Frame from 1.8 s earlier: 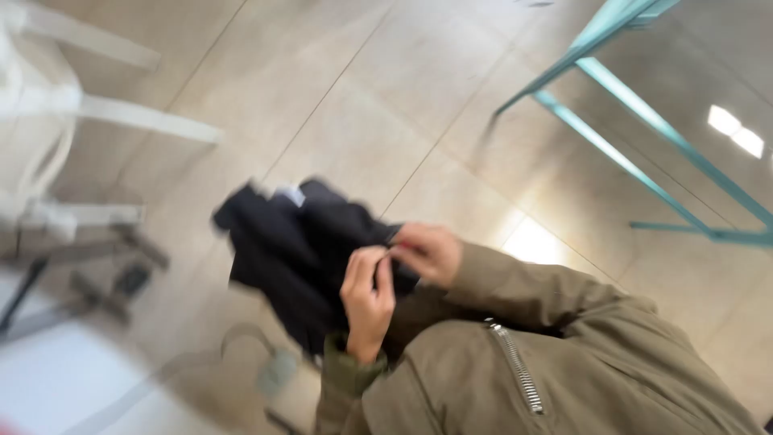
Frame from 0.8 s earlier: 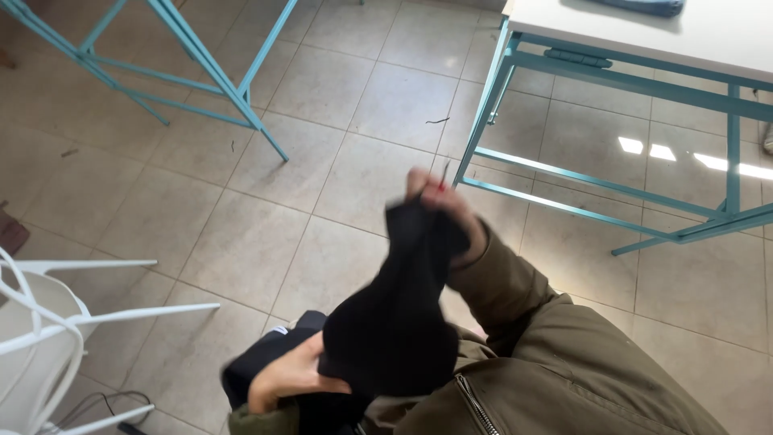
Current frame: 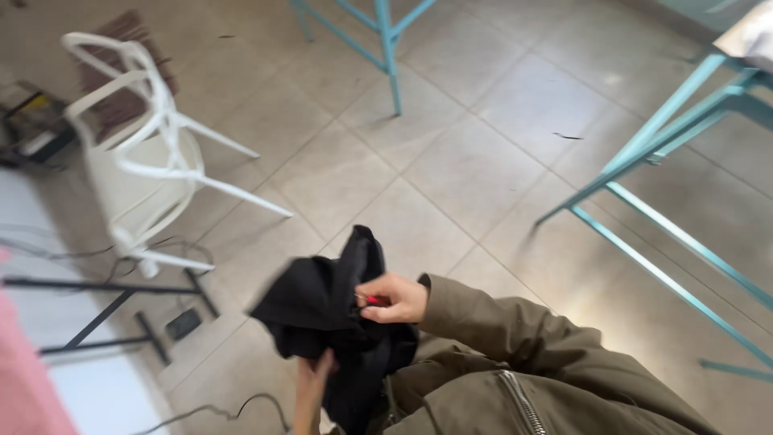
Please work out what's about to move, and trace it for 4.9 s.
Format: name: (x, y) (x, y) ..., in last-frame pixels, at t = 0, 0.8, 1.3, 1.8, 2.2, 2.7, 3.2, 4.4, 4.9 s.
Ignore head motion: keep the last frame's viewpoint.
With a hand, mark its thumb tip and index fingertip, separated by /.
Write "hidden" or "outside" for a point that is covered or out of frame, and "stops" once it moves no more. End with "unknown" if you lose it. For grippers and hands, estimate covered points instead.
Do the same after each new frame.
black fabric garment: (338, 314) (330, 305) (337, 303) (328, 297) (323, 300) (317, 298) (319, 298) (322, 296) (329, 294)
red-handled seam ripper: (376, 301) (383, 362) (392, 310) (413, 300) (409, 298) (413, 287) (406, 326) (403, 321) (407, 313)
left hand: (327, 351)/(315, 340) (378, 309)/(351, 295) (291, 273)/(281, 273) (379, 323)/(363, 326) (366, 325)/(358, 322) (370, 317)/(365, 311) (371, 317)/(367, 312) (375, 317)/(371, 312) (380, 319)/(375, 312)
right hand: (366, 309)/(371, 307) (389, 369)/(375, 364) (388, 319)/(395, 314) (396, 311)/(398, 307) (394, 306)/(398, 305) (408, 302)/(402, 298) (405, 338)/(401, 333) (406, 328)/(403, 334) (412, 317)/(410, 327)

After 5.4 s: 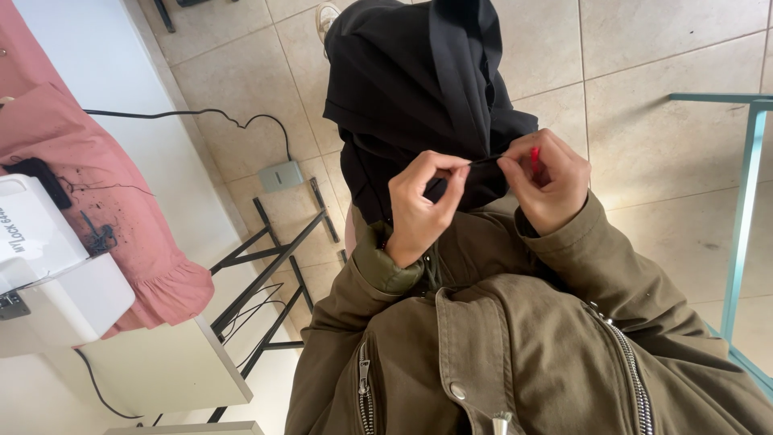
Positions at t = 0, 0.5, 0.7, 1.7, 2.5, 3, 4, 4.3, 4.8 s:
black fabric garment: (423, 103) (428, 100) (432, 100) (438, 100) stops
red-handled seam ripper: (535, 157) (513, 176) (530, 166) (501, 187) (513, 187) (540, 161) (499, 192) stops
left hand: (465, 167)/(465, 166) (472, 168)/(471, 156) (474, 163)/(473, 155) (489, 169)/(488, 162) (492, 177)/(493, 170) (477, 168)/(477, 163) (483, 166)/(485, 162) stops
right hand: (502, 163)/(511, 161) (487, 178)/(495, 171) (501, 171)/(509, 166) (506, 194)/(489, 206) (513, 192)/(503, 200) (507, 165)/(514, 164) (491, 200)/(487, 196) (498, 198)/(482, 204) (499, 196)/(478, 203)

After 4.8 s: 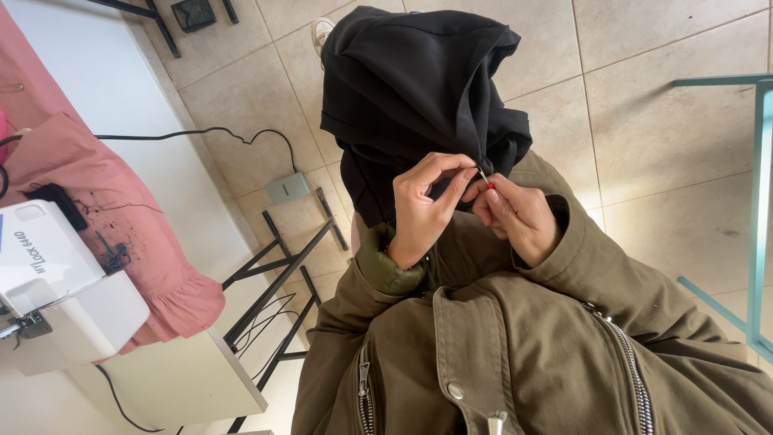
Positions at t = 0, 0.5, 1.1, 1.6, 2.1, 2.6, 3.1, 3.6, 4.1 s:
black fabric garment: (419, 106) (420, 106) (420, 108) (418, 106) (422, 104) (436, 135) (423, 128) (399, 120) (402, 122)
red-handled seam ripper: (489, 186) (489, 187) (492, 185) (527, 163) (488, 197) (455, 226) (519, 178) (507, 174) (507, 175)
left hand: (470, 168)/(470, 161) (471, 169)/(470, 163) (478, 173)/(478, 167) (476, 175)/(474, 169) (450, 156)/(440, 144) (444, 43)/(448, 34) (324, 31)/outside (464, 184)/(443, 174) (454, 179)/(445, 176)
right hand: (489, 192)/(470, 201) (490, 194)/(471, 204) (492, 191)/(476, 206) (486, 177)/(501, 163) (476, 184)/(479, 177) (468, 226)/(457, 223) (502, 179)/(500, 162) (477, 180)/(473, 173) (476, 175)/(473, 167)

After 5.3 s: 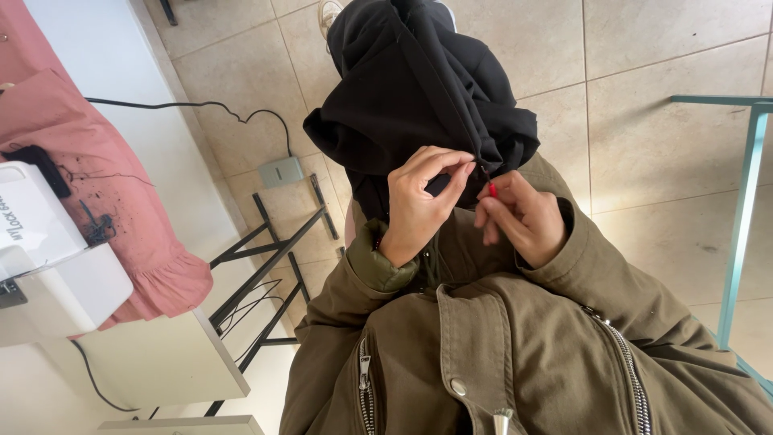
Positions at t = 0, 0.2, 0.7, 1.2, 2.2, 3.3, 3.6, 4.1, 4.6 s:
red-handled seam ripper: (492, 190) (485, 186) (486, 183) (488, 181) (500, 181) (514, 158) (489, 190) (493, 181) (496, 180)
left hand: (469, 164)/(469, 155) (469, 164)/(469, 155) (469, 163)/(469, 154) (471, 164)/(470, 155) (486, 174)/(485, 167) (475, 168)/(471, 162) (475, 165)/(472, 159) (477, 165)/(476, 159) (480, 167)/(479, 160)
right hand: (489, 200)/(487, 197) (492, 194)/(479, 198) (493, 192)/(479, 198) (496, 190)/(479, 196) (501, 191)/(496, 200) (499, 164)/(507, 156) (490, 201)/(484, 206) (496, 187)/(487, 198) (501, 184)/(489, 197)

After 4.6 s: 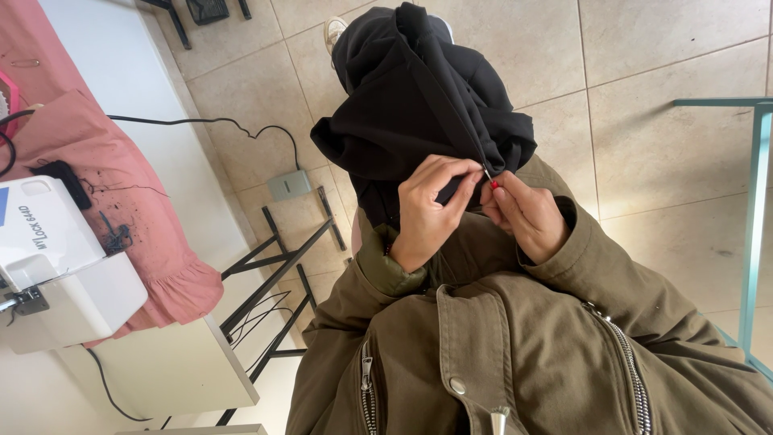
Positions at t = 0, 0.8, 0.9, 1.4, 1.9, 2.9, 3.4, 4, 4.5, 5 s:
red-handled seam ripper: (494, 184) (520, 166) (528, 159) (505, 176) (495, 192) (493, 183) (527, 169) (517, 173) (488, 187) (490, 184)
right hand: (499, 188)/(488, 201) (496, 175)/(499, 166) (503, 165)/(507, 162) (485, 182)/(492, 173) (497, 200)/(488, 199) (501, 189)/(486, 203) (497, 172)/(501, 164) (490, 177)/(496, 169) (487, 201)/(480, 195) (492, 191)/(479, 194)

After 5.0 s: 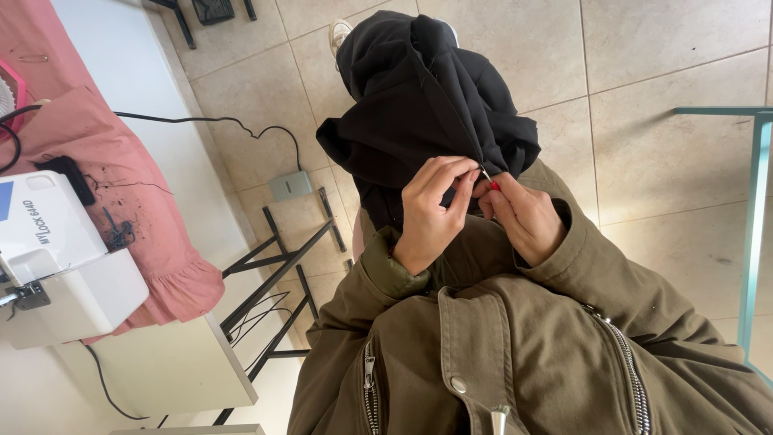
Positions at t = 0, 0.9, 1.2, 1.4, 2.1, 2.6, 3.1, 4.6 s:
red-handled seam ripper: (493, 185) (529, 163) (512, 174) (515, 169) (494, 194) (496, 185) (524, 169) (493, 189)
right hand: (494, 192)/(482, 195) (503, 160)/(506, 155) (489, 172)/(493, 168) (493, 172)/(497, 167) (488, 204)/(486, 194) (499, 190)/(486, 195) (496, 179)/(503, 167) (490, 200)/(485, 191)

